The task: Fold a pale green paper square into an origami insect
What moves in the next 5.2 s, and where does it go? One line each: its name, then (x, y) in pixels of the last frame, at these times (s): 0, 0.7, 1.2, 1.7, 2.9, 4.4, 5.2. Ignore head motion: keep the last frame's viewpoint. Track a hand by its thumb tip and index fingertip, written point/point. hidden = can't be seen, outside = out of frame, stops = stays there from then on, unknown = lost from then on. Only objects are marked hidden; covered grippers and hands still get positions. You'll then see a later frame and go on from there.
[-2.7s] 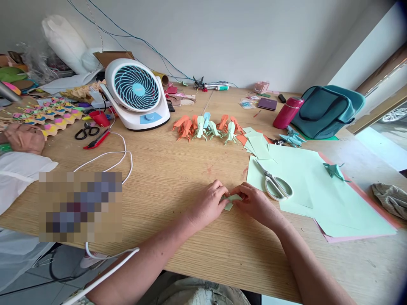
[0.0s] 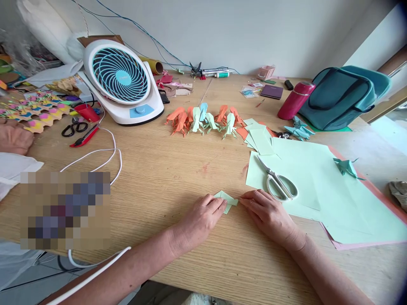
left hand: (217, 215)/(228, 204) (216, 216)/(229, 203) (215, 215)/(229, 203) (218, 216)/(234, 202) (216, 220)/(228, 210) (224, 204)/(224, 212) (225, 204)/(224, 209)
right hand: (248, 204)/(238, 203) (242, 210)/(236, 209) (243, 209)/(241, 212) (246, 205)/(245, 210) (242, 212)/(237, 212) (236, 210)/(236, 215) (238, 209)/(235, 213)

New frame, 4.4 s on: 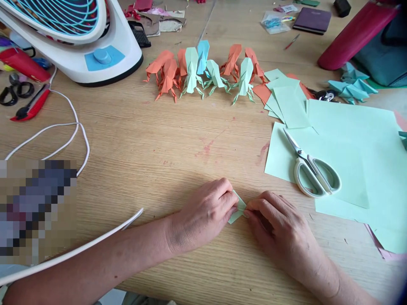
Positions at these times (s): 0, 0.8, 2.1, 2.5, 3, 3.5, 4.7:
left hand: (234, 204)/(234, 212) (235, 203)/(234, 208) (235, 203)/(234, 210) (233, 202)/(232, 208) (237, 203)/(237, 205) stops
right hand: (251, 210)/(249, 217) (254, 209)/(250, 215) (256, 230)/(247, 214) (256, 230)/(245, 211) (258, 229)/(244, 214) stops

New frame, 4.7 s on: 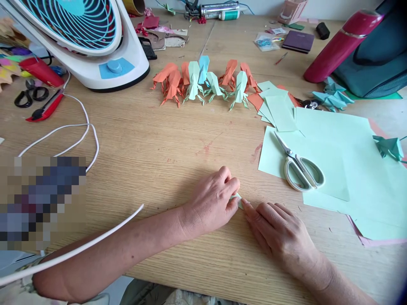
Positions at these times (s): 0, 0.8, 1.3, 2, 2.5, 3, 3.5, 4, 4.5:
pale green folded origami paper: (238, 200) (236, 205) (241, 201) (239, 196) (242, 205) (230, 191) (236, 197) (235, 201) (233, 199)
left hand: (234, 197)/(234, 196) (233, 196)/(236, 199) (232, 194)/(234, 198) (231, 194)/(234, 198) (233, 203)/(236, 207) (232, 190)/(229, 193) (232, 187)/(223, 187) (238, 196)/(221, 198) (236, 193)/(222, 196)
right hand: (253, 215)/(239, 202) (249, 209)/(243, 208) (247, 204)/(246, 201) (242, 198)/(237, 203) (245, 204)/(235, 206) (237, 199)/(239, 197) (230, 199)/(235, 205) (228, 202)/(241, 212) (230, 199)/(235, 205)

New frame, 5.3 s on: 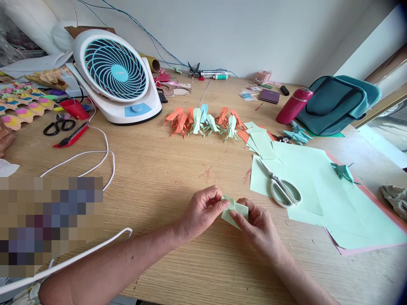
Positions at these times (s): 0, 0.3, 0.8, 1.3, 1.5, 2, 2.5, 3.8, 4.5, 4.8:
left hand: (231, 201)/(219, 211) (229, 207)/(232, 204) (225, 211)/(225, 214) (230, 213)/(228, 215) (229, 211)/(228, 214) (226, 213)/(224, 217) (227, 211)/(225, 217) (220, 208)/(222, 212) stops
right hand: (231, 211)/(239, 221) (231, 211)/(240, 222) (234, 217)/(237, 218) (240, 215)/(237, 207) (240, 217)/(235, 222) (237, 216)/(234, 223) (234, 216)/(232, 222) (239, 217)/(236, 223) (244, 228)/(231, 219) (244, 226)/(233, 222)

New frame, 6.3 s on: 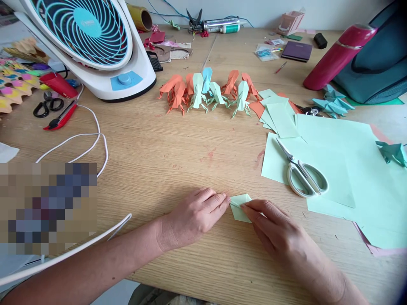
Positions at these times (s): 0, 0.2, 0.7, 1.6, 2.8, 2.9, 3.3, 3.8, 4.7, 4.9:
pale green folded origami paper: (240, 207) (240, 208) (242, 210) (256, 218) (248, 199) (247, 197) (246, 194) (243, 190) (246, 189) (247, 188)
left hand: (220, 211)/(231, 201) (220, 210)/(232, 201) (230, 199)/(229, 203) (253, 193)/(256, 191) (256, 190)/(240, 192) (256, 189)/(239, 191) (252, 187)/(244, 192) (247, 182)/(237, 193) (251, 193)/(257, 198) (251, 192)/(257, 197)
right hand: (255, 220)/(238, 214) (257, 218)/(240, 214) (256, 211)/(245, 212) (253, 215)/(250, 209) (256, 202)/(251, 195) (253, 204)/(249, 198) (252, 203)/(252, 200) (261, 199)/(260, 194) (255, 196)/(249, 203) (255, 195)/(249, 203)

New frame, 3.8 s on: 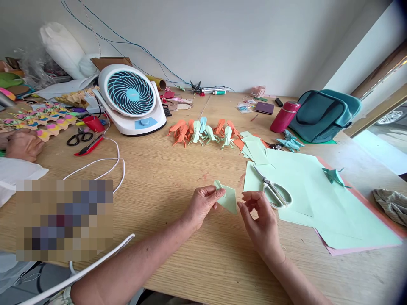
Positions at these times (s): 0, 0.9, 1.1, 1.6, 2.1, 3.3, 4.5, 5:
pale green folded origami paper: (227, 197) (229, 196) (229, 195) (229, 195) (229, 195) (228, 195) (226, 209) (226, 210)
left hand: (229, 190)/(224, 201) (231, 196)/(237, 202) (230, 195)/(237, 202) (229, 195)/(236, 203) (229, 194)/(236, 202) (229, 193)/(235, 201) (234, 198)/(228, 204) (234, 199)/(227, 205)
right hand: (240, 204)/(239, 201) (235, 201)/(232, 206) (235, 200)/(232, 206) (234, 202)/(231, 206) (235, 201)/(231, 206) (235, 200)/(233, 199) (230, 200)/(231, 200) (229, 201)/(231, 199)

